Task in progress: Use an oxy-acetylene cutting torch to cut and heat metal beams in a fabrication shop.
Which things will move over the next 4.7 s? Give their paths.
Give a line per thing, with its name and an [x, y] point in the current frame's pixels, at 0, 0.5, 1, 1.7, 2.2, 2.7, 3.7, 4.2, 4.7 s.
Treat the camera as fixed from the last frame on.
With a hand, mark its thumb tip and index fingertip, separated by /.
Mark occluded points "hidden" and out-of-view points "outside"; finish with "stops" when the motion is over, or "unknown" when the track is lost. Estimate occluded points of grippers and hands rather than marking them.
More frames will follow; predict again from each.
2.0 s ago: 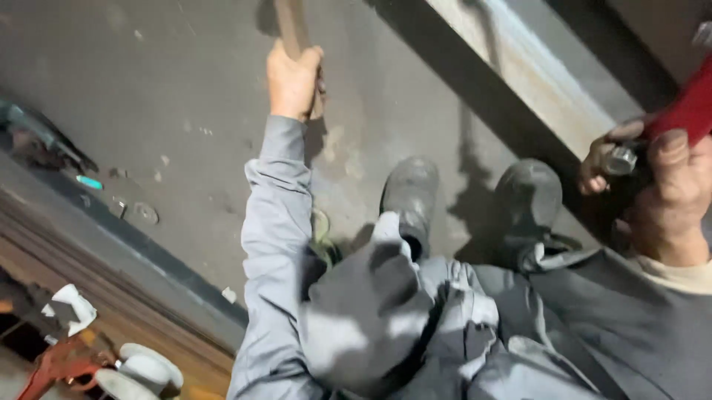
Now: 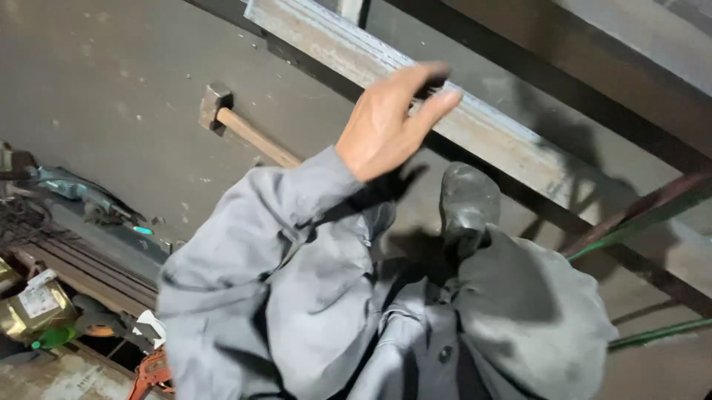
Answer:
cutting torch with red handle: hidden hidden [632, 32] [594, 51] [589, 52] [589, 54] [582, 50] [581, 54] [587, 57]
left hand: [456, 101]/[446, 72] outside outside outside outside stops

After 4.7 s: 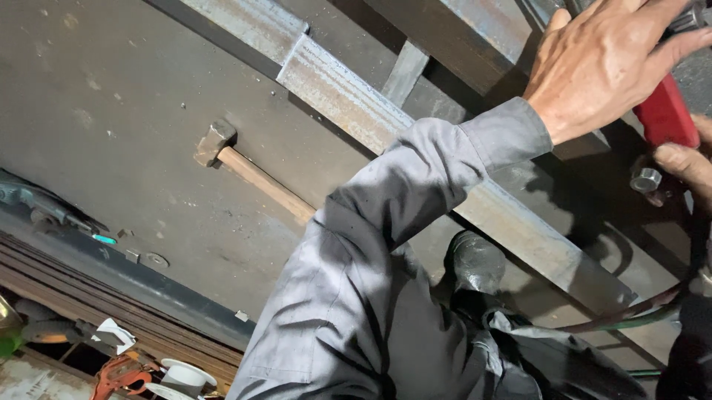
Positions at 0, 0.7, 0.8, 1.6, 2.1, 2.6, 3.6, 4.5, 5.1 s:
left hand: [690, 46]/[689, 2] [692, 44]/outside [691, 46]/outside [689, 44]/outside [693, 46]/outside [698, 46]/outside [686, 44]/outside [683, 48]/outside [680, 50]/outside
right hand: [660, 150]/[655, 140] [659, 154]/[653, 161] [658, 154]/[653, 155] [659, 151]/[654, 143] [661, 154]/[656, 142] [661, 156]/[658, 151] [657, 154]/[639, 181] [657, 153]/[641, 177] [648, 156]/[638, 184]

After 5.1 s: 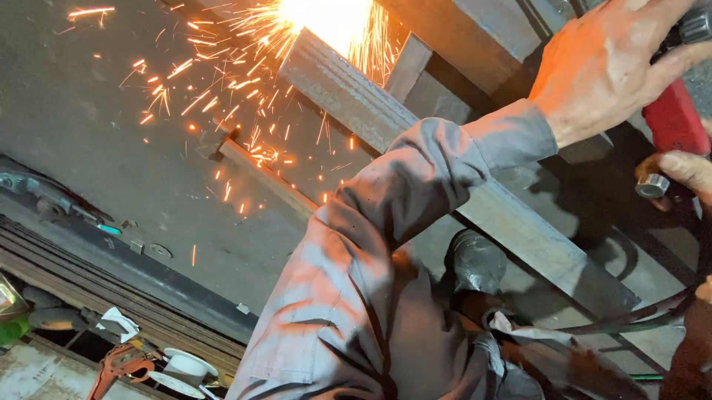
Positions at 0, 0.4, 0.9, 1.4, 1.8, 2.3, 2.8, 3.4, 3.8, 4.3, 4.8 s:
left hand: [700, 53]/outside [701, 53]/outside [701, 52]/outside [696, 56]/[695, 2] [694, 58]/outside [701, 57]/[692, 1] [698, 57]/[687, 2] [702, 58]/[692, 3] [701, 59]/[691, 5] [705, 55]/[693, 2] [697, 59]/[687, 5]
right hand: [655, 159]/[642, 186] [659, 159]/[648, 178] [661, 157]/[642, 179] [651, 159]/[637, 178] [658, 160]/[643, 183] [657, 159]/[645, 181] [655, 159]/[640, 181] [658, 161]/[645, 183] [659, 164]/[644, 184] [664, 158]/[650, 171] [660, 158]/[641, 179]

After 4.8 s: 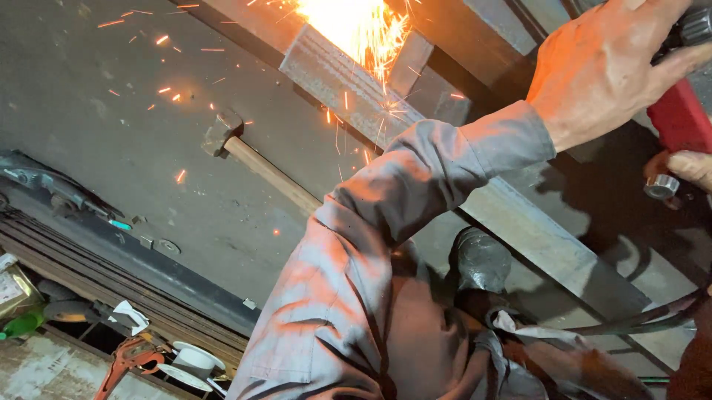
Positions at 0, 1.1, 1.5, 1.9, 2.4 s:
right hand: [668, 157]/[649, 179] [672, 156]/[654, 177] [670, 157]/[656, 177] [664, 162]/[661, 186] [663, 159]/[656, 182]

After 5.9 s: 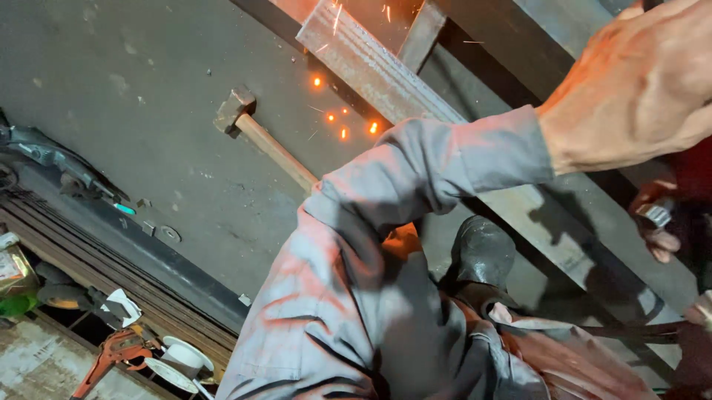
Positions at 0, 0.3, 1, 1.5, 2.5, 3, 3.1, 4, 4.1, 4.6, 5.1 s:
cutting torch with red handle: [692, 167] [630, 204] [397, 150] [418, 123] [436, 105] [439, 104] [438, 105] [456, 133] [462, 130] [436, 117] [436, 117]
left hand: outside [659, 161]/[686, 93] [361, 140]/[343, 111] [382, 123]/[393, 101] [397, 111]/[405, 88] [397, 109]/[407, 87] [398, 110]/[406, 86] [380, 150]/[362, 88] [383, 148]/[380, 84] [370, 126]/[386, 87] [385, 112]/[408, 84]

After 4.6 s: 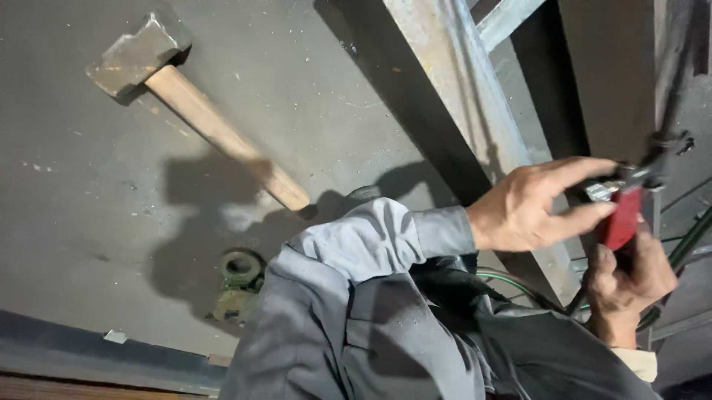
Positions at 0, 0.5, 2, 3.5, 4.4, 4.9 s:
cutting torch with red handle: [625, 209] [612, 204] [602, 188] [570, 212] [607, 180] [607, 170]
left hand: [602, 218]/[608, 168] [561, 182]/[584, 156] [551, 172]/[572, 136] [525, 218]/[528, 179] [594, 192]/[581, 155] [591, 185]/[580, 145]
right hand: [602, 254]/[622, 235] [604, 262]/[649, 243] [605, 262]/[646, 245] [573, 247]/[611, 226] [586, 218]/[616, 193] [584, 213]/[615, 187]

